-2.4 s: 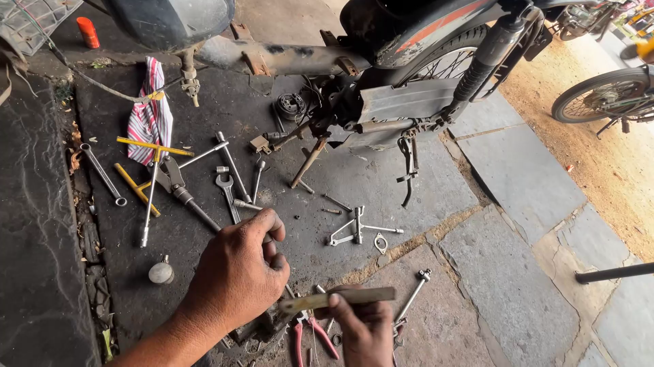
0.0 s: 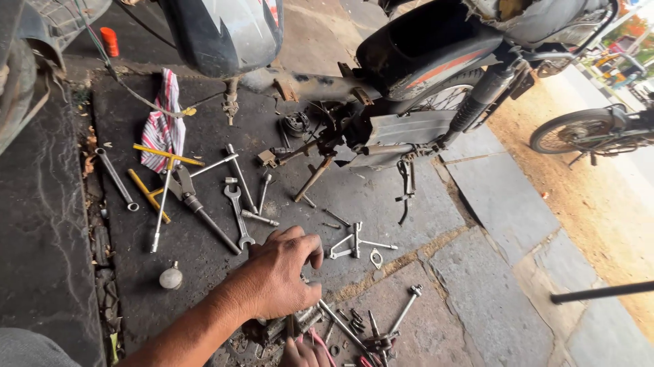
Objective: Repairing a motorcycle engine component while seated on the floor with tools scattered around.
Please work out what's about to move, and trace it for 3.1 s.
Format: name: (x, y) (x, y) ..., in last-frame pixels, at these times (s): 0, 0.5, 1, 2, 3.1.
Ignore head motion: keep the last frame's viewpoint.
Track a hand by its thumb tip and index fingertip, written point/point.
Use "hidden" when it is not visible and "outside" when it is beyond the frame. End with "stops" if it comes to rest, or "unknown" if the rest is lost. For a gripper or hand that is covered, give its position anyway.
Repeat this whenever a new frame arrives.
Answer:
flat metal scraper blade with yellow mark: hidden hidden (288, 325) (303, 337) hidden
grey aluminium engine crankcase half: (272, 326) (276, 329) (291, 323) (288, 327) (281, 330)
left hand: (311, 294)/(307, 271) (317, 288)/(307, 262) (323, 286)/(315, 262) (334, 293)/(325, 262) (334, 301)/(328, 264)

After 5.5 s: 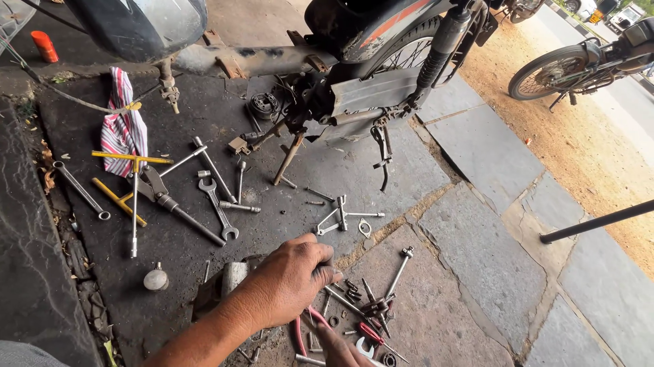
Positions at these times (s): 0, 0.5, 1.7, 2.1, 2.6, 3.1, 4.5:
grey aluminium engine crankcase half: (231, 291) (236, 279) (257, 286) (260, 291) (265, 291) (258, 292) (263, 308)
left hand: (338, 278)/(325, 266) (334, 274)/(323, 258) (334, 281)/(324, 276) (334, 282)/(319, 278) (335, 278)/(320, 275) (336, 275)/(322, 274) (333, 255)/(323, 258)

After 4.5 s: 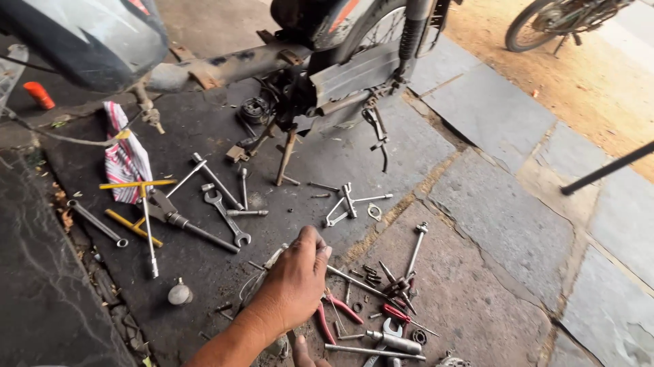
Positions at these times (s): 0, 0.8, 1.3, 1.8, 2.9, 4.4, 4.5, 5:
flat metal scraper blade with yellow mark: hidden (286, 321) hidden hidden hidden hidden hidden (314, 338)
grey aluminium engine crankcase half: (266, 311) (275, 331) (271, 330) (275, 330) (266, 307) (280, 300) (280, 301) (284, 311)
left hand: (326, 249)/(319, 253) (317, 249)/(306, 246) (317, 256)/(307, 255) (320, 256)/(308, 254) (318, 251)/(302, 245) (340, 259)/(320, 258) stops

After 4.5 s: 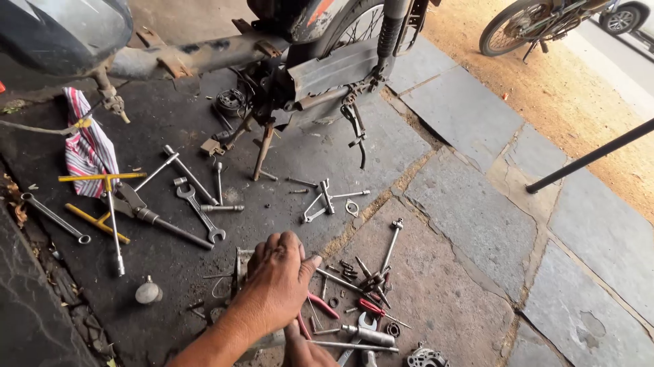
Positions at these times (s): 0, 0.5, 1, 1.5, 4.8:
flat metal scraper blade with yellow mark: hidden (288, 339) (354, 322) (428, 332) (294, 308)
grey aluminium engine crankcase half: (252, 303) (257, 312) (281, 335) (281, 335) (272, 311)
left hand: (316, 259)/(296, 259) (315, 259)/(294, 259) (321, 281)/(297, 262) (277, 195)/(276, 206) (299, 271)/(299, 267)
right hand: (290, 334)/(288, 309) (295, 334)/(297, 317) (354, 343)/(365, 322) (424, 355)/(420, 336) (313, 327)/(312, 310)

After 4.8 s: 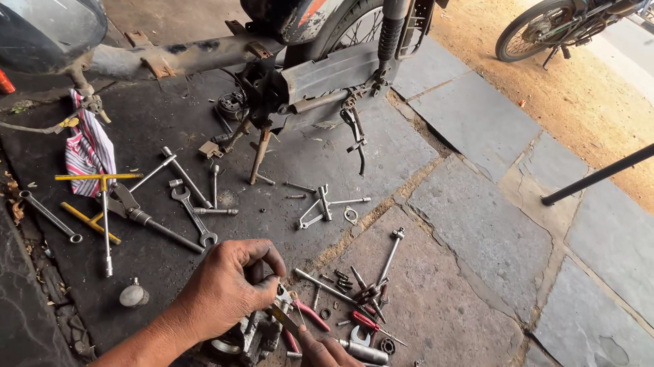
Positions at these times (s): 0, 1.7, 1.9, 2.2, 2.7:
grey aluminium engine crankcase half: (248, 331) (236, 348) (234, 341) (240, 348) (244, 346)
left hand: (278, 289)/(278, 285) (295, 307)/(280, 301) (293, 297)/(274, 295) (296, 307)/(277, 303) (299, 303)/(281, 298)

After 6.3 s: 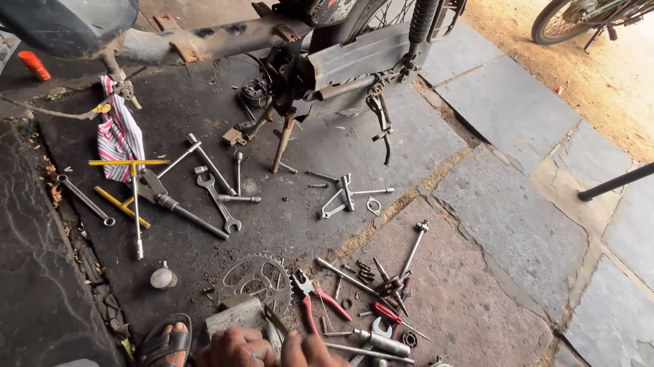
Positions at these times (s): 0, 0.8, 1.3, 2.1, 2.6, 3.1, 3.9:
flat metal scraper blade with yellow mark: (277, 323) (295, 282) (320, 274) (291, 315) (261, 337) (272, 334) (279, 317)
grey aluminium engine crankcase half: (240, 326) (237, 307) (251, 297) (238, 299) (224, 322) (244, 309) (246, 305)
left hand: (251, 340)/(243, 332) (194, 283)/(202, 274) (206, 284)/(215, 284) (193, 289)/(183, 301) (173, 342)/(176, 347) (206, 326)/(196, 340) (191, 313)/(194, 330)
right hand: (297, 348)/(297, 325) (301, 301)/(302, 292) (322, 296)/(325, 283) (293, 331)/(285, 317) (275, 342)/(278, 330) (301, 327)/(295, 323) (296, 325)/(295, 315)

